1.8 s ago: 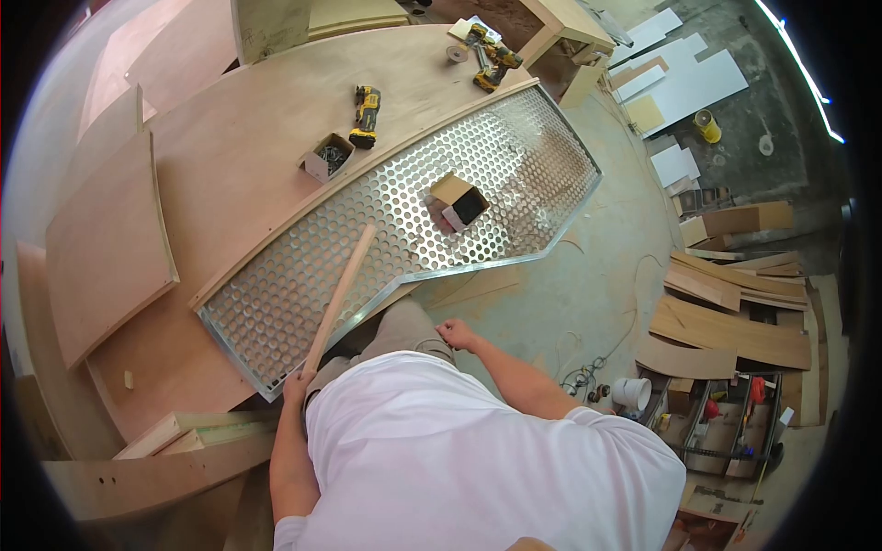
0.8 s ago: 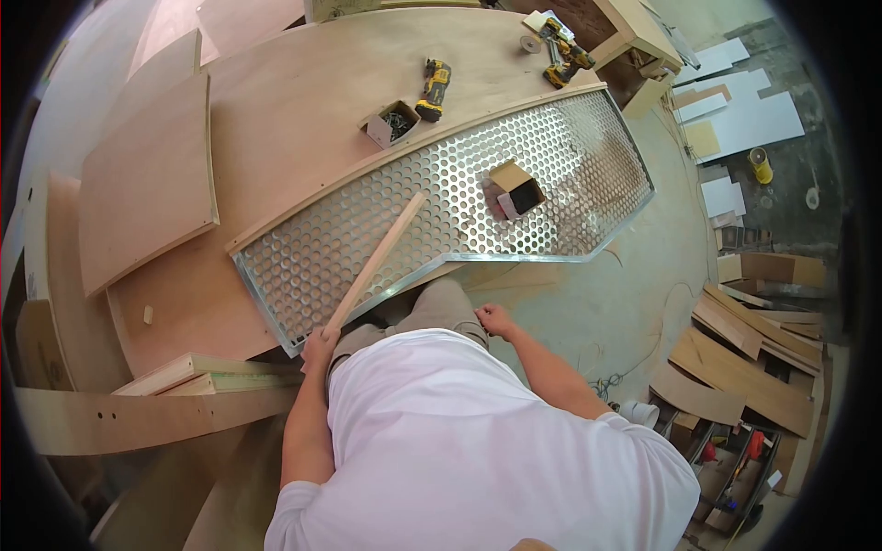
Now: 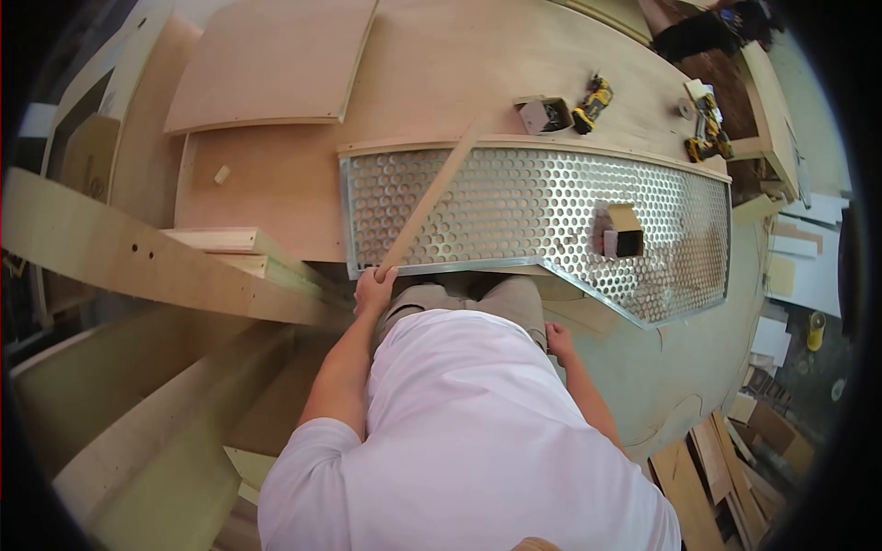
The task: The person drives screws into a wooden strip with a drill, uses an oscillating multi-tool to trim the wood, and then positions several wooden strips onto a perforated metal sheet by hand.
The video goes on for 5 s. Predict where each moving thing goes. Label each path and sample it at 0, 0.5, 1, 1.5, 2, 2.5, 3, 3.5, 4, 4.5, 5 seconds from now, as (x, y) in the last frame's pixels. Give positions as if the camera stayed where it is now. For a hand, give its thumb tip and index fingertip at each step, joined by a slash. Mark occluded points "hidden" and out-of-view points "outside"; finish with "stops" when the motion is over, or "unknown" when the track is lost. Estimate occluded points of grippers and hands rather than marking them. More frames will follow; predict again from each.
narrow wooden strip: (429, 200) (390, 195) (479, 193) (499, 217) (534, 209) (520, 216) (516, 216) (510, 217) (510, 216) (522, 210) (527, 233)
left hand: (394, 270)/(381, 274) (381, 274)/(371, 276) (423, 259)/(414, 255) (434, 267)/(421, 260) (466, 250)/(455, 245) (453, 263)/(445, 248) (444, 269)/(437, 252) (437, 270)/(429, 257) (440, 268)/(431, 257) (459, 263)/(450, 246) (484, 293)/(477, 281)
right hand: (544, 321)/(540, 331) (546, 321)/(542, 329) (552, 331)/(549, 338) (555, 343)/(552, 351) (560, 347)/(555, 354) (559, 353)/(554, 360) (556, 352)/(553, 358) (556, 350)/(553, 357) (558, 351)/(555, 357) (582, 339)/(577, 347) (558, 262)/(555, 265)

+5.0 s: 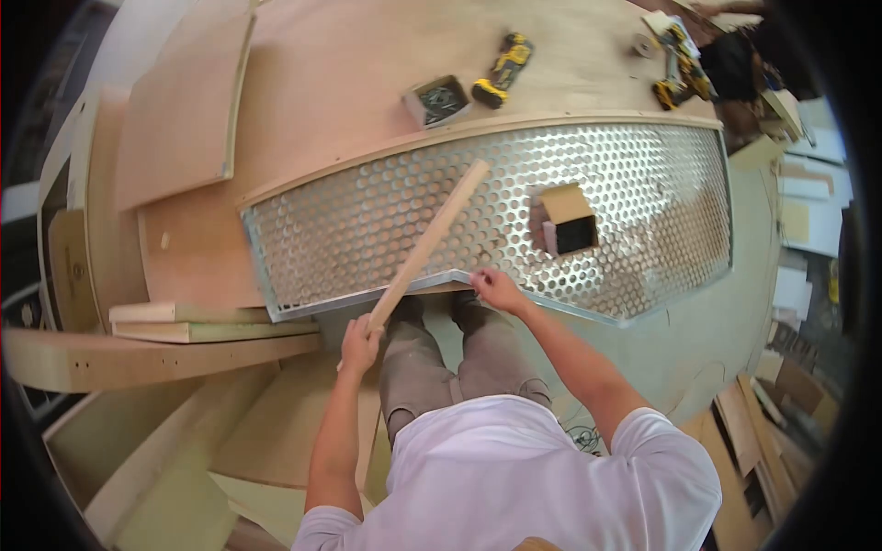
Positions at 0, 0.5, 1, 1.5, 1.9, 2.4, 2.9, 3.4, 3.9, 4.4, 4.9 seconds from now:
narrow wooden strip: (420, 253) (378, 221) (355, 246) (275, 259) (233, 272) (263, 268) (258, 264) (291, 229) (319, 115) stops
wider flat wooden strip: (444, 287) (449, 175) (328, 238) (336, 232) (275, 271) (263, 275) (259, 275) (251, 288) (257, 280) stops
left hand: (379, 329)/(373, 316) (352, 306)/(344, 288) (330, 301)/(324, 286) (299, 332)/(290, 328) (271, 338)/(263, 336) (287, 342)/(278, 338) (280, 341)/(268, 336) (296, 288)/(279, 279) (260, 257)/(246, 256) stops
right hand: (470, 278)/(473, 280) (428, 159)/(422, 167) (300, 234)/(311, 242) (322, 211)/(323, 218) (266, 274)/(270, 278) (260, 280)/(267, 281) (259, 273)/(266, 279) (281, 209)/(288, 214) (273, 154)/(271, 141) (247, 211)/(230, 205) (251, 207)/(238, 215)

